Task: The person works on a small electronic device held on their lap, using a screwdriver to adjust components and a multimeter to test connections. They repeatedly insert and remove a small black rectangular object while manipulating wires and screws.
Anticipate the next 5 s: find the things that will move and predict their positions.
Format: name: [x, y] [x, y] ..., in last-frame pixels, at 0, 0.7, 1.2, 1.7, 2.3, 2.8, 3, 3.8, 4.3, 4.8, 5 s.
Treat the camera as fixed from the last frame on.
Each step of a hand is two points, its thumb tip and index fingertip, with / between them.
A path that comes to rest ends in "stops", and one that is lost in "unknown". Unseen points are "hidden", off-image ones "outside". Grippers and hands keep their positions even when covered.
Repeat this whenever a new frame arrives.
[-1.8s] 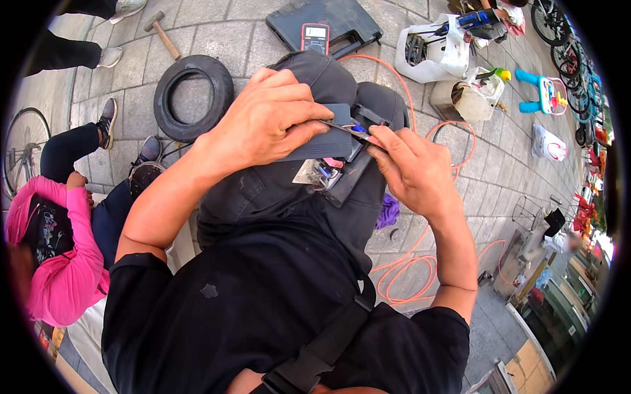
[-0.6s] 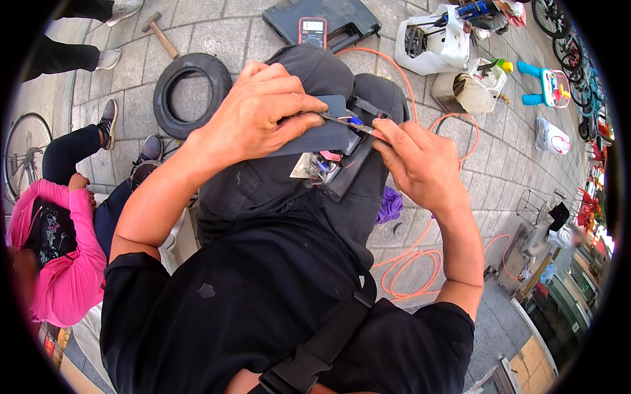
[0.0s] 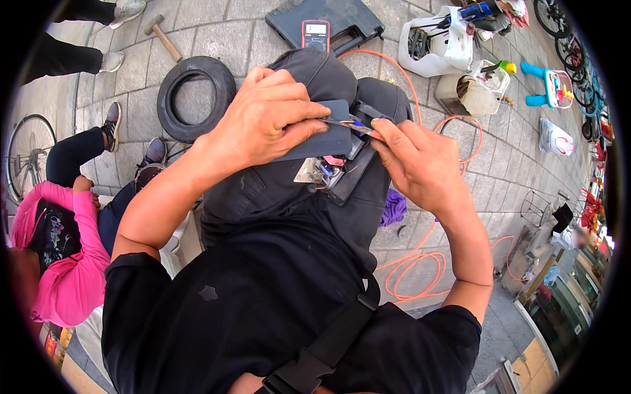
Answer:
red and silver utility knife: [373, 134] [377, 139] [375, 137] [373, 135] [376, 137] [390, 142] [397, 127] [366, 127] [363, 124] stops
right hand: [380, 148]/[378, 124] [388, 153]/[383, 127] [384, 151]/[381, 123] [383, 148]/[378, 121] [383, 150]/[384, 128] [393, 155]/[395, 132] [398, 148]/[402, 124] [373, 145]/[370, 119] [377, 141]/[365, 118] stops

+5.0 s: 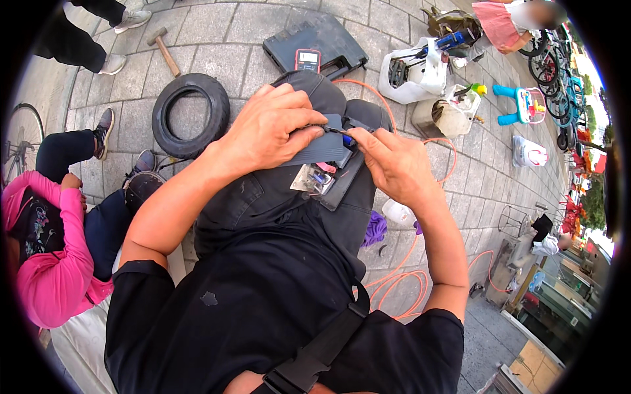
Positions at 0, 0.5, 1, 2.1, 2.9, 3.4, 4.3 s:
red and silver utility knife: [350, 135] [347, 139] [345, 135] [340, 135] [389, 129] [350, 114] [358, 105]
thin black cable with stripped end: [324, 128] [324, 128] [323, 128] [323, 128] [323, 128] [328, 118] [338, 114]
left hand: [314, 133]/[322, 122] [315, 134]/[322, 123] [313, 134]/[320, 122] [314, 135]/[320, 123] [311, 130]/[318, 119] [315, 120]/[321, 107] [337, 121]/[329, 122]
right hand: [366, 153]/[352, 130] [363, 156]/[349, 132] [362, 152]/[348, 130] [360, 152]/[346, 130] [389, 143]/[389, 123] [336, 124]/[335, 120] [342, 120]/[337, 118]

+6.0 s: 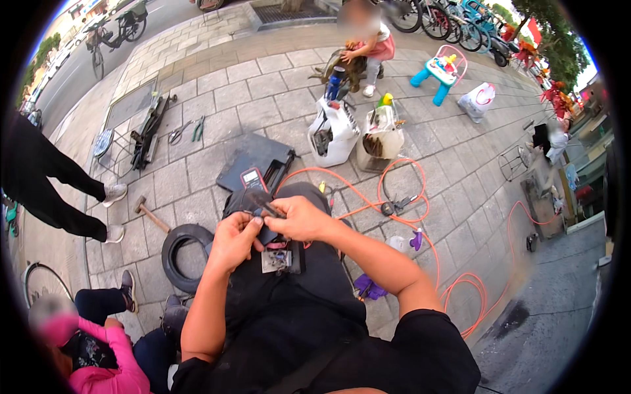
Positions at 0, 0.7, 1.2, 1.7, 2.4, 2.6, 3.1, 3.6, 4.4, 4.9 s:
red and silver utility knife: [271, 209] [271, 219] [273, 210] [307, 207] [294, 227] [285, 220] [275, 220] stops
left hand: [259, 220]/[258, 225] [262, 223]/[263, 227] [261, 221]/[260, 225] [253, 227]/[244, 202] [249, 232]/[249, 221] [251, 233]/[250, 222] stops
right hand: [265, 221]/[269, 224] [269, 228]/[278, 222] [268, 220]/[276, 223] [302, 211]/[303, 214] [296, 235]/[294, 226] [293, 228]/[288, 215] [291, 223]/[276, 215] stops

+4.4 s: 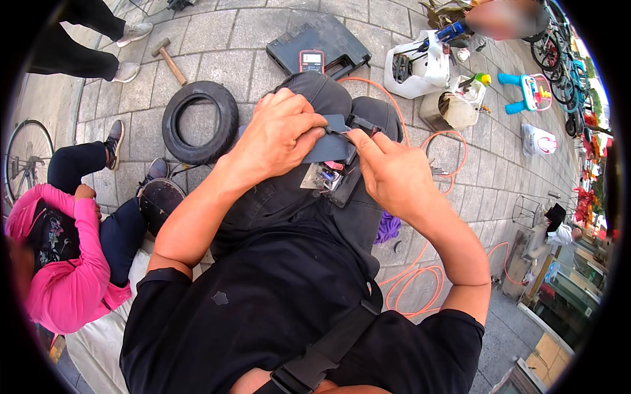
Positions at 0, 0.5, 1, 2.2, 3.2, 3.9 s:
right hand: [367, 158]/[353, 133] [366, 153]/[351, 127] [366, 154]/[349, 128] [359, 142]/[350, 129] [361, 152]/[351, 131] [358, 153]/[351, 131]

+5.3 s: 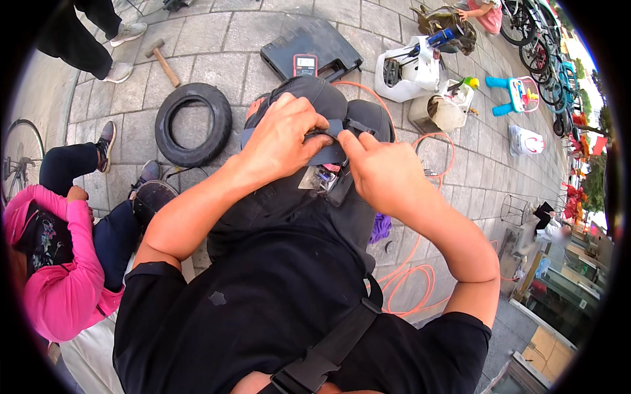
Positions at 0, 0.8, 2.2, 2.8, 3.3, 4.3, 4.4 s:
red and silver utility knife: [337, 140] [343, 140] [345, 136] [322, 222] [336, 219] stops
left hand: [323, 142]/[324, 127] [327, 143]/[325, 130] [326, 140]/[325, 127] [322, 140]/[321, 126] [321, 127]/[321, 106] [314, 130]/[315, 115] [314, 131]/[316, 115]
right hand: [357, 161]/[347, 137] [363, 158]/[350, 138] [360, 149]/[352, 136] [333, 213]/[331, 198] [339, 140]/[334, 126] [334, 137]/[332, 129] [335, 137]/[330, 128]

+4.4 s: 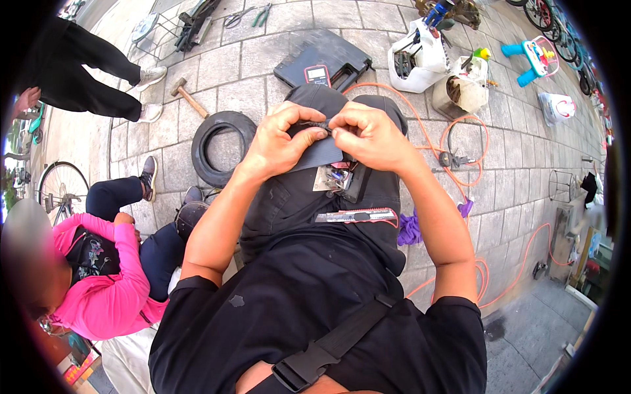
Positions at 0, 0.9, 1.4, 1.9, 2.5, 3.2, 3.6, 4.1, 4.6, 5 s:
left hand: [319, 134]/[317, 118] [325, 122]/[321, 122] [320, 118]/[322, 122] [320, 119]/[323, 127] [323, 122]/[323, 126] [321, 124]/[324, 127] [320, 123]/[322, 130] [327, 126]/[327, 129] [313, 126]/[315, 126] [315, 125]/[317, 131]
right hand: [337, 135]/[333, 128] [335, 121]/[332, 123] [333, 125]/[325, 125] [336, 122]/[331, 132] [329, 127]/[326, 128] [331, 129]/[327, 128] [335, 124]/[335, 137] [323, 130]/[333, 136] [323, 122]/[325, 132] [327, 123]/[326, 133]

